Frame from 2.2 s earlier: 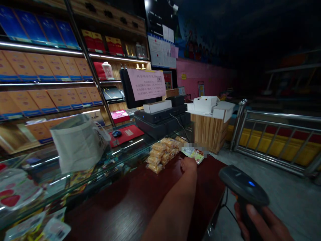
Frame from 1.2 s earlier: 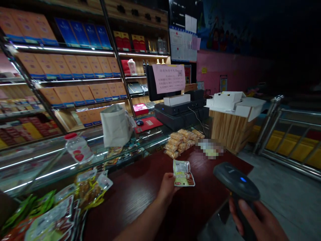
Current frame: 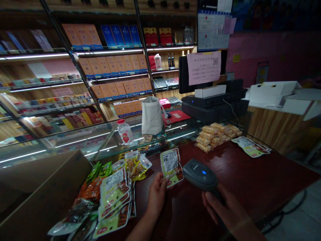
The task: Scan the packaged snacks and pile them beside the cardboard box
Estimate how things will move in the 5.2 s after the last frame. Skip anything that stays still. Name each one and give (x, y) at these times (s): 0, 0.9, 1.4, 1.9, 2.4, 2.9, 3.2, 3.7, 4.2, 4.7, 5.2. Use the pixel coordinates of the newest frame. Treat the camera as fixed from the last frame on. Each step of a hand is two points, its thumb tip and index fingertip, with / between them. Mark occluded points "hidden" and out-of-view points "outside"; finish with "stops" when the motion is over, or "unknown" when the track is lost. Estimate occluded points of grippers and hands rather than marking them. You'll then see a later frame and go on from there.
black handheld barcode scanner: (202, 179) (206, 186) (227, 185) (246, 185) (316, 162) outside outside (282, 163) (229, 175) (192, 170) (186, 162)
light green snack pouch: (172, 167) (170, 166) (116, 179) (112, 189) stops
light green snack pouch: (249, 147) (249, 147) (249, 147) (249, 147) (249, 147) (249, 147) (247, 143) (230, 153) (202, 172) (164, 167) (161, 166)
left hand: (171, 178)/(168, 177) (168, 178)/(166, 179) (110, 190)/(108, 185) (105, 188)/(95, 188) (220, 170)/(221, 166) (242, 146)/(239, 146) (241, 146)/(241, 148) (221, 153)/(222, 155) (199, 180)/(197, 175) (165, 177)/(160, 179) (163, 176)/(158, 181)
right hand: (204, 191)/(205, 201) (210, 200)/(209, 212) unknown

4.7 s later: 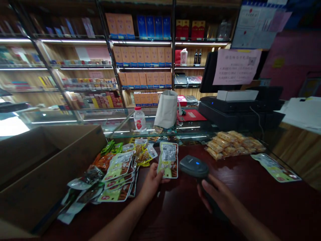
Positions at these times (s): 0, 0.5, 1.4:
black handheld barcode scanner: (197, 171) (192, 162) (196, 165)
right hand: (200, 180)/(199, 191) (195, 168)/(193, 176) (200, 169)/(196, 179)

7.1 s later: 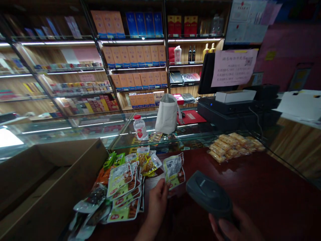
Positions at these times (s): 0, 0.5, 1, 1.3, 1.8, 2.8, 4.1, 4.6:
black handheld barcode scanner: hidden hidden hidden (262, 191) (286, 194) (265, 187) (226, 192) (220, 194)
light green snack pouch: (174, 171) (123, 172) (121, 175) stops
small wrapped golden pastry: hidden hidden hidden (237, 137) (233, 135) (203, 168) (180, 175) (182, 172)
left hand: (171, 183)/(170, 188) (119, 179)/(119, 176) unknown

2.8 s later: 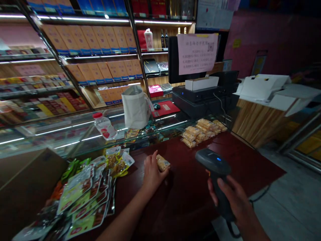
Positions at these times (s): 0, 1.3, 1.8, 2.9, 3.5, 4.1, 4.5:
black handheld barcode scanner: (215, 168) (183, 181) (178, 184) (179, 185) (172, 190) (173, 189) (178, 188)
small wrapped golden pastry: (162, 163) (139, 175) (145, 171) (141, 176) (139, 173) (139, 173) (136, 160)
left hand: (169, 167)/(158, 151) (143, 176)/(142, 170) (146, 176)/(144, 169) (146, 175)/(143, 170) (143, 175)/(141, 166) (143, 174)/(140, 168) (138, 161)/(136, 159)
right hand: (215, 177)/(211, 178) (183, 195)/(184, 201) (177, 197)/(181, 202) (179, 199)/(182, 205) (173, 201)/(177, 211) (174, 200)/(178, 210) (180, 199)/(182, 209)

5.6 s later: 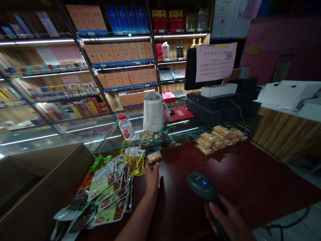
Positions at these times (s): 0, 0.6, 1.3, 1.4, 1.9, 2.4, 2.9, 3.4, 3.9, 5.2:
black handheld barcode scanner: (203, 189) (205, 190) (227, 182) (234, 183) (248, 193) (216, 184) (213, 187) (200, 187) (191, 189) (192, 190)
small wrapped golden pastry: hidden hidden (208, 135) (208, 135) (207, 138) (171, 172) (169, 174) (163, 171) (165, 171) (152, 166)
right hand: (208, 200)/(206, 211) (209, 203)/(206, 212) (232, 194)/(226, 204) (241, 196)/(232, 204) (256, 207)/(246, 220) (220, 193)/(217, 204) (216, 198)/(215, 209) (203, 197)/(203, 209) (194, 200)/(194, 211) (197, 201)/(196, 212)

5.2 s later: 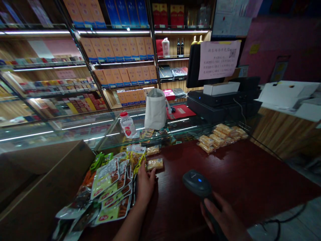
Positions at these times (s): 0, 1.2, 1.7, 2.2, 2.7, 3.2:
black handheld barcode scanner: (198, 187) (221, 185) (233, 186) (244, 187) (213, 184) (206, 188)
small wrapped golden pastry: (155, 163) (153, 156) stops
small wrapped golden pastry: (206, 141) (206, 141) (207, 138) (193, 159) (169, 179) (172, 183)
left hand: (154, 168)/(146, 159) (184, 160)/(185, 155) (213, 143)/(199, 133) (196, 165)/(188, 150) (167, 176)/(163, 175) (171, 191)/(169, 174)
right hand: (204, 198)/(202, 208) (230, 198)/(222, 208) unknown

